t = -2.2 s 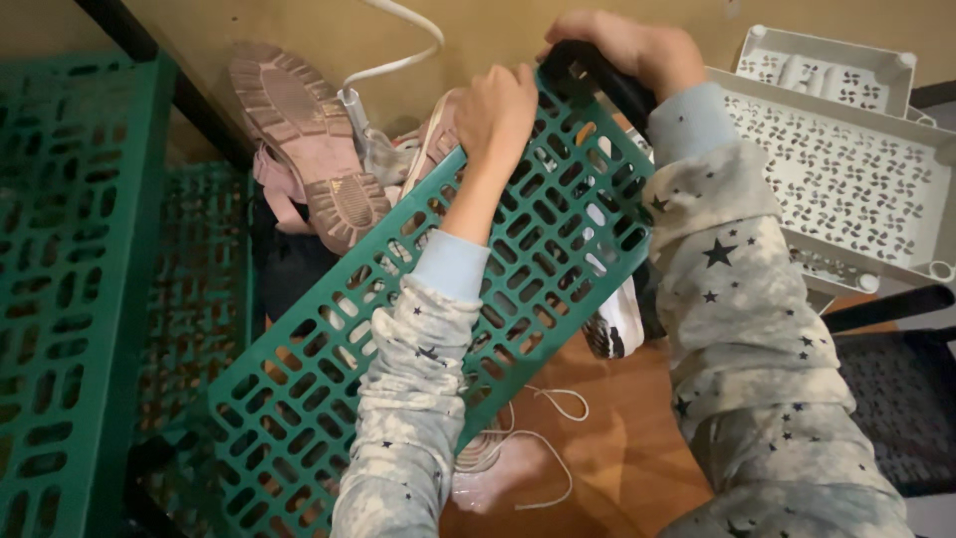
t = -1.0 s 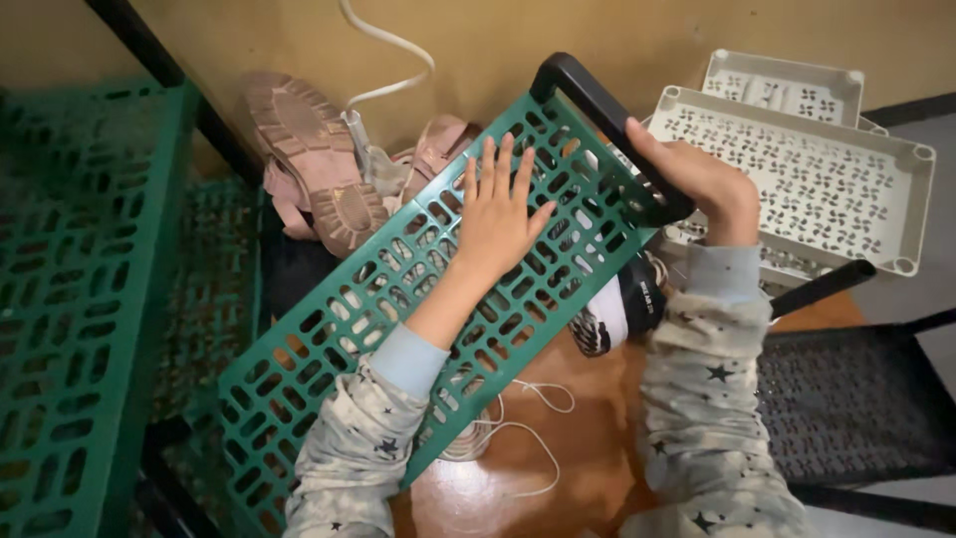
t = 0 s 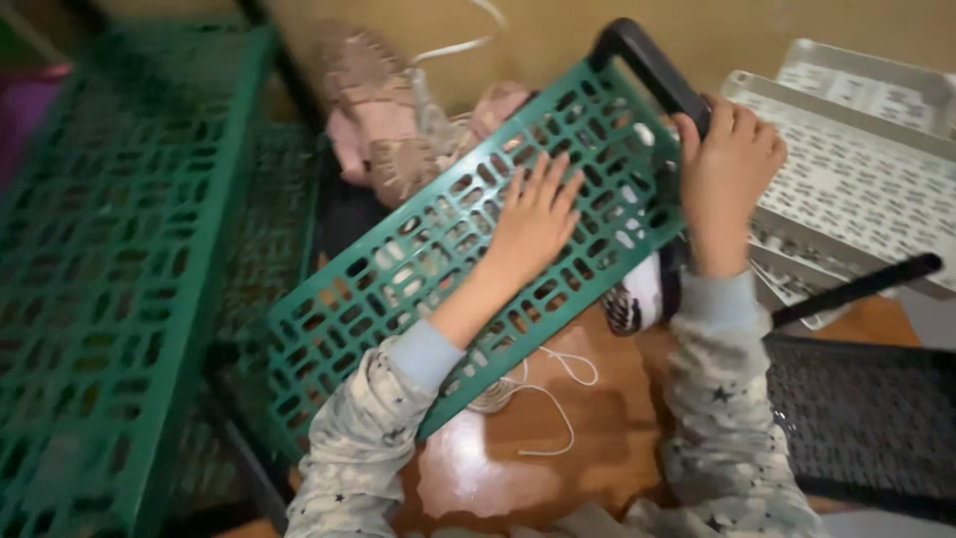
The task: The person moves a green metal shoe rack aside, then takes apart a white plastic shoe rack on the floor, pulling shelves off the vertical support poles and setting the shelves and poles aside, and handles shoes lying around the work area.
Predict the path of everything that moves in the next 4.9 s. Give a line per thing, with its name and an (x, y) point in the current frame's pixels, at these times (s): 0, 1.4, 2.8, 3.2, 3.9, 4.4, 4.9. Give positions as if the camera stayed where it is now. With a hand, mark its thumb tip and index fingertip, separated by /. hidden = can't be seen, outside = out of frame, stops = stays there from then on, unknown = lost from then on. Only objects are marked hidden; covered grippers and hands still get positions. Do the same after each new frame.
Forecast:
green shelf with black handles: (481, 251) (477, 270) (485, 290) (502, 244) (41, 384) outside outside
left hand: (575, 218)/(574, 174) outside/(333, 468) (276, 434)/(212, 455) (308, 472)/(248, 433) unknown
right hand: (670, 134)/(718, 100) (516, 345)/(456, 294) (564, 248)/(551, 245) (600, 208)/(594, 208) (407, 271)/(387, 255) outside outside

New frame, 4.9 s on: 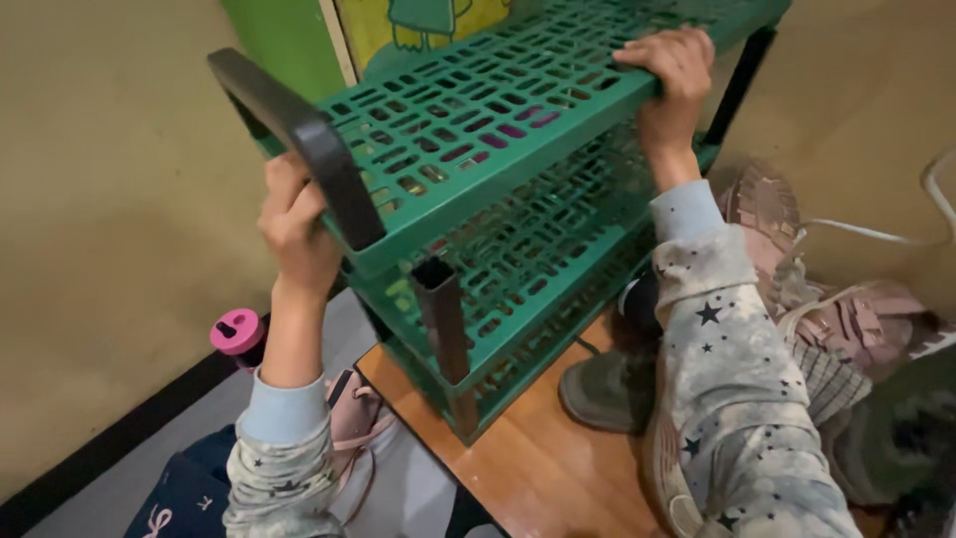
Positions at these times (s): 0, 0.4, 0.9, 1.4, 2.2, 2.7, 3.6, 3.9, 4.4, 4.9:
green shelf with black handles: (515, 97) (518, 64) (537, 76) (548, 63) (513, 52) (514, 62) (517, 51) (560, 63) (544, 45) (522, 97)
left hand: (341, 188)/(337, 178) (340, 125)/(329, 116) (377, 164)/(365, 152) (373, 160)/(365, 146) (397, 260)/(365, 166) (382, 278)/(386, 235) (303, 154)/(295, 139) (331, 118)/(299, 67) (308, 124)/(293, 99) (741, 35)/outside
right hand: (633, 61)/(624, 52) (677, 38)/(656, 23) (673, 41)/(662, 25) (659, 58)/(640, 46) (381, 271)/(380, 220) (389, 269)/(378, 214) (413, 237)/(408, 203) (384, 194)/(378, 152) (398, 260)/(372, 243) (702, 104)/(730, 63)

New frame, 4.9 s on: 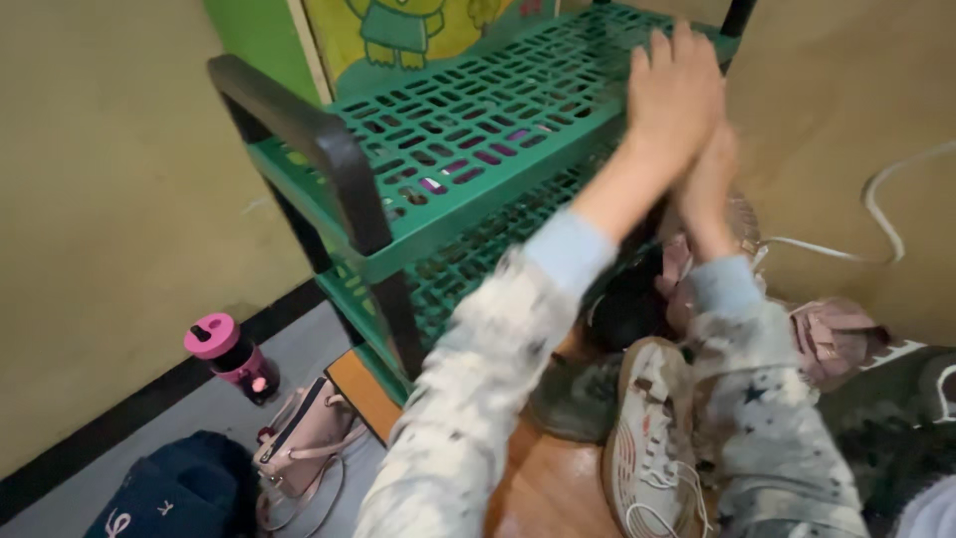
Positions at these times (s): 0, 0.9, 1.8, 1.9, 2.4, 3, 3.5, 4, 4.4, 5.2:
green shelf with black handles: (500, 117) (480, 147) (762, 108) stops
white perforated plastic tray: hidden hidden outside outside outside outside outside outside (925, 367) (877, 363)
checkered cloth: (744, 390) (744, 390) (744, 390) (744, 390) (759, 413) (779, 508) (808, 510) (858, 482) stops
left hand: (712, 77)/(696, 34) (701, 91)/(695, 82) (777, 427)/(790, 398) (781, 444)/(794, 414) (754, 413)/(766, 386) outside (785, 503)/(793, 489) (783, 434)/(811, 378) (693, 381)/(692, 358) (702, 382)/(702, 377)
right hand: (676, 137)/(703, 100) (712, 127)/(727, 55) (909, 480)/(948, 434) outside outside outside outside (812, 451)/(795, 419) (845, 455)/(827, 419) outside

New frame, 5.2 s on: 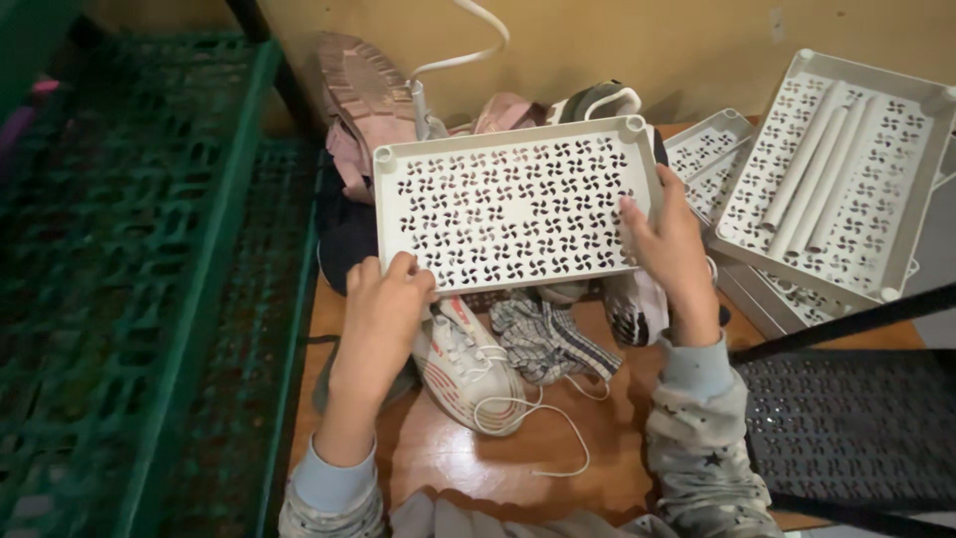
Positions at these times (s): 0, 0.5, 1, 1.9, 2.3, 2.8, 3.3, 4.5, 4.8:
white perforated plastic tray: (515, 206) (609, 130) (767, 107) (510, 185) (488, 187) (485, 190) (515, 205) (536, 177) (500, 188)
checkered cloth: (545, 341) (545, 341) (545, 341) (469, 221) (472, 257) (498, 260) (397, 218) (522, 271) (561, 370)
left hand: (429, 296)/(427, 290) (467, 285)/(456, 256) (463, 284)/(452, 264) (517, 328)/(512, 271) (509, 345)/(533, 282) (519, 330)/(552, 283) (453, 270)/(429, 238) (539, 311)/(537, 269) (548, 418)/(577, 397)
right hand: (635, 204)/(658, 170) (731, 203)/(762, 164) (753, 211)/(820, 178) (590, 287)/(656, 211) (560, 278)/(621, 208) (589, 251)/(628, 199) (634, 232)/(668, 179) (663, 207)/(715, 151) (662, 195)/(675, 148)

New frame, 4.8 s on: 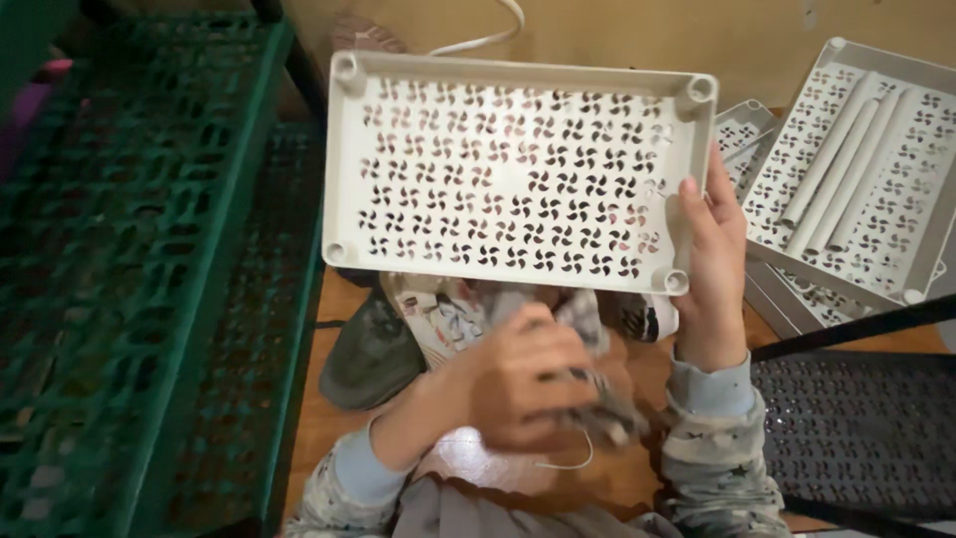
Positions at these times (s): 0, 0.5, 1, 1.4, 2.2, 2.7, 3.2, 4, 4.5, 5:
white perforated plastic tray: (515, 172) (483, 209) (482, 215) (481, 216) (488, 220) (488, 220) (495, 218) (539, 261) stops
checkered cloth: (575, 359) (531, 468) stops
white plastic pole: (826, 149) (826, 149) (826, 149) (809, 89) (248, 309) (380, 278) (372, 253) (383, 251) (331, 273) (331, 274)
bunch of white plastic poles: (851, 170) (851, 170) (839, 146) (836, 104) (448, 154) (468, 192) (470, 201) (404, 201) (426, 166) (410, 177)
left hand: (560, 407)/(591, 386) (492, 297)/(507, 278) (510, 312)/(511, 290) (513, 307)/(512, 285) (396, 278)/(373, 261) (394, 237)/(391, 222) (381, 248)/(361, 225) (417, 224)/(393, 191) (382, 210)/(378, 203) (385, 209)/(383, 205)
right hand: (685, 182)/(699, 133) (680, 175)/(669, 177) (750, 212)/(804, 186) (758, 186)/(795, 150) (510, 296)/(545, 195) (540, 282)/(544, 218) (564, 270)/(567, 200) (524, 272)/(507, 210) (522, 259)/(529, 183) (521, 266)/(522, 192)

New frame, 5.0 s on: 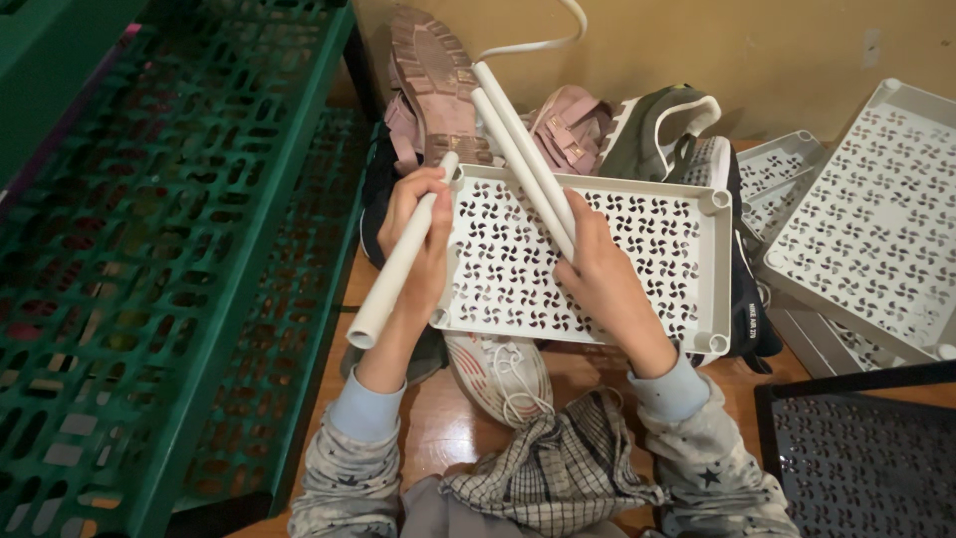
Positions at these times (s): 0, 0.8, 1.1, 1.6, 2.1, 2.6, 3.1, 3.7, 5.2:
white perforated plastic tray: (586, 260) (587, 258) (588, 259) (587, 258) (585, 258) (584, 260) (583, 262) (575, 278) (575, 278)
white plastic pole: (403, 251) (414, 259) (422, 254) (419, 269) (407, 209) (424, 79) (424, 82) (415, 120) (415, 120)
bunch of white plastic poles: (526, 161) (521, 163) (519, 165) (522, 162) (518, 168) (519, 168) (526, 160) (527, 160) (418, 211)
left hand: (444, 195)/(441, 192) (443, 199)/(439, 188) (448, 197)/(444, 186) (453, 200)/(448, 197) (447, 169)/(445, 179) (455, 108)/(454, 119) (464, 140)/(456, 147) (555, 243)/(522, 189) (474, 242)/(488, 249)
right hand: (562, 265)/(574, 192) (563, 266)/(569, 192) (561, 267)/(566, 192) (563, 263)/(568, 191) (561, 262)/(565, 194) (561, 262)/(565, 195) (556, 258)/(571, 191) (554, 273)/(589, 211) (509, 118)/outside

